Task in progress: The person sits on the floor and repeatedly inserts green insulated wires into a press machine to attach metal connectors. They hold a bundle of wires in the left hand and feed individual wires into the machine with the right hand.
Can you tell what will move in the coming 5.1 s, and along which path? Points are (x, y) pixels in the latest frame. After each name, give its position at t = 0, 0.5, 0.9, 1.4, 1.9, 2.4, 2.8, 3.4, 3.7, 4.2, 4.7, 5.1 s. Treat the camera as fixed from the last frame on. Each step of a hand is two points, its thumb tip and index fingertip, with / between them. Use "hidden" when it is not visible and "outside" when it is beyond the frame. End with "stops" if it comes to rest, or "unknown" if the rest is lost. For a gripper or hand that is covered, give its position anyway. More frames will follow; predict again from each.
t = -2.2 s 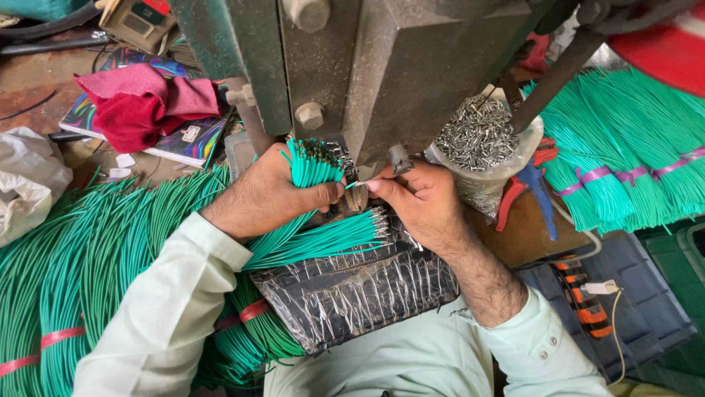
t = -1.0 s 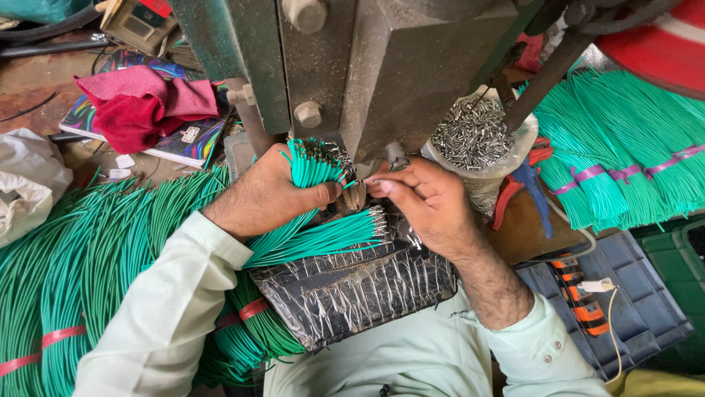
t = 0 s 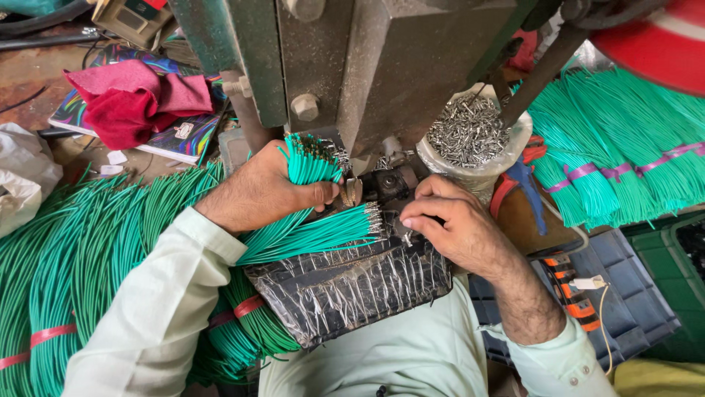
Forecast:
left hand: (333, 196)/(332, 195) (331, 191)/(332, 190) (334, 189)/(335, 184) (336, 191)/(340, 181) (334, 188)/(335, 186) (336, 188)/(327, 192) (336, 192)/(336, 188) (331, 191)/(331, 187) (334, 190)/(338, 182) (337, 191)/(341, 181) (334, 192)/(337, 185) (334, 185)/(336, 179)
right hand: (409, 223)/(408, 217) (376, 180)/(371, 171) (366, 179)/(368, 177) (410, 235)/(404, 229) (379, 182)/(374, 172) (371, 177)/(366, 176) (413, 214)/(407, 206) (377, 179)/(373, 170) (370, 182)/(367, 178) (372, 191)/(368, 181) (406, 196)/(399, 193) (369, 179)/(367, 175)

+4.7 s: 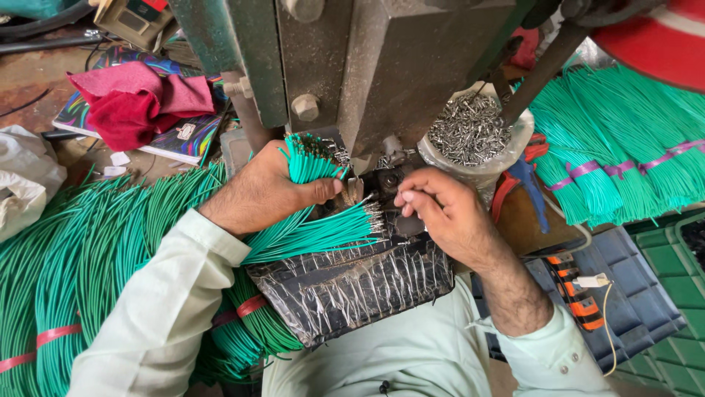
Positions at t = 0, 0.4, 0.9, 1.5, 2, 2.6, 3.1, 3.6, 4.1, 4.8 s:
right hand: (409, 195)/(402, 193) (372, 178)/(370, 175) (380, 194)/(373, 181) (404, 186)/(397, 180) (371, 180)/(370, 176) (431, 223)/(430, 211) (392, 179)/(383, 175) (373, 178)/(370, 175) (410, 244)/(405, 231) (380, 177)/(376, 172)

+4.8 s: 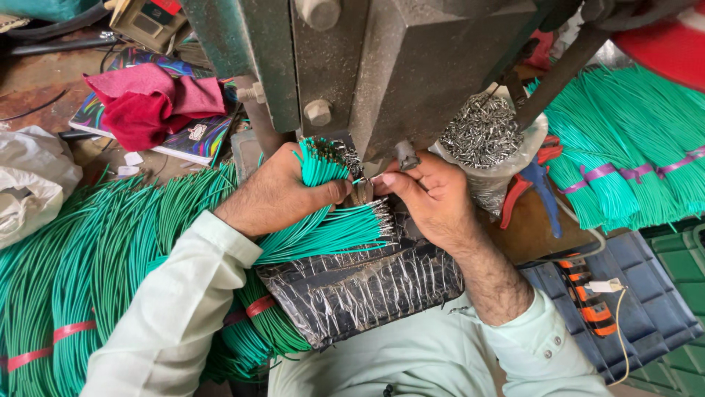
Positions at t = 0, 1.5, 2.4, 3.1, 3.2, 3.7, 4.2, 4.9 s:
handful of small metal connectors: hidden (477, 180) (415, 229) stops
right hand: (389, 179)/(384, 174) (471, 175)/(468, 169) (417, 195)/(417, 186) (379, 182)/(379, 180) (379, 181)/(379, 178) (424, 225)/(421, 218) (401, 178)/(398, 171) (380, 184)/(377, 178)

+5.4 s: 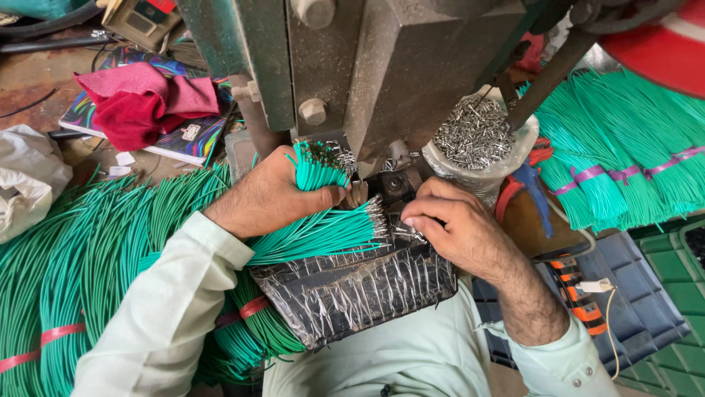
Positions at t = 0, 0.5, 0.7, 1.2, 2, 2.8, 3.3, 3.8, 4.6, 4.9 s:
left hand: (340, 197)/(346, 185) (337, 191)/(339, 184) (339, 189)/(341, 183) (341, 191)/(345, 181) (338, 191)/(341, 181) (348, 208)/(350, 199) (341, 198)/(345, 185) (337, 188)/(345, 176) (338, 191)/(338, 184) (347, 203)/(343, 192)
right hand: (410, 218)/(408, 214) (379, 183)/(376, 175) (376, 176)/(373, 176) (375, 185)/(373, 178) (372, 182)/(371, 176) (399, 217)/(398, 207) (407, 186)/(400, 181) (375, 177)/(374, 175) (372, 181)/(375, 182) (398, 204)/(389, 194)

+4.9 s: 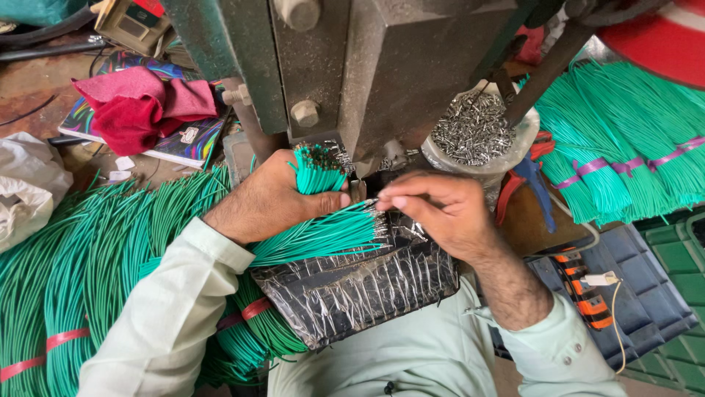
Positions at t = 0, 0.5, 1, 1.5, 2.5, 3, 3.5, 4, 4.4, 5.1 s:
left hand: (347, 203)/(343, 193) (344, 198)/(345, 187) (335, 189)/(341, 179) (335, 190)/(337, 183) (340, 190)/(344, 183) (340, 190)/(338, 186) (340, 193)/(342, 184) (340, 189)/(340, 185) (343, 192)/(343, 180) (337, 191)/(343, 182)
right hand: (399, 203)/(390, 193) (425, 203)/(423, 198) (376, 180)/(371, 173) (373, 182)/(375, 182) (373, 182)/(373, 181) (398, 208)/(393, 198) (406, 190)/(397, 183) (373, 182)/(376, 182) (382, 201)/(376, 189) (394, 182)/(388, 176)

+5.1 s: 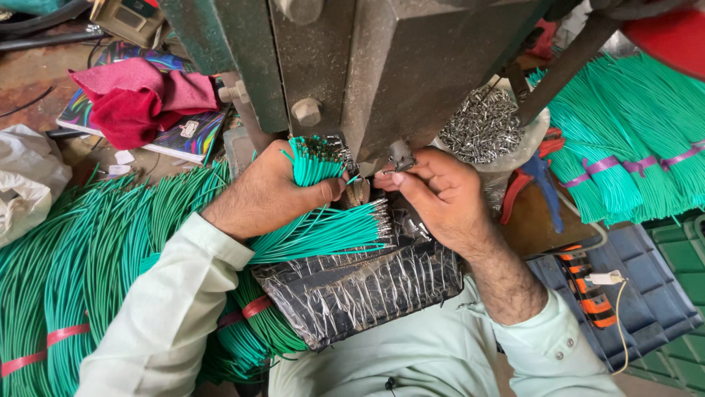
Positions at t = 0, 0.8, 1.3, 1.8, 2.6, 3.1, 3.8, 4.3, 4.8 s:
right hand: (399, 180)/(392, 173) (388, 198)/(381, 186) (419, 201)/(414, 196) (376, 179)/(376, 179) (417, 225)/(415, 216) (384, 179)/(380, 168) (400, 209)/(393, 199) (412, 196)/(405, 187) (378, 179)/(377, 178)

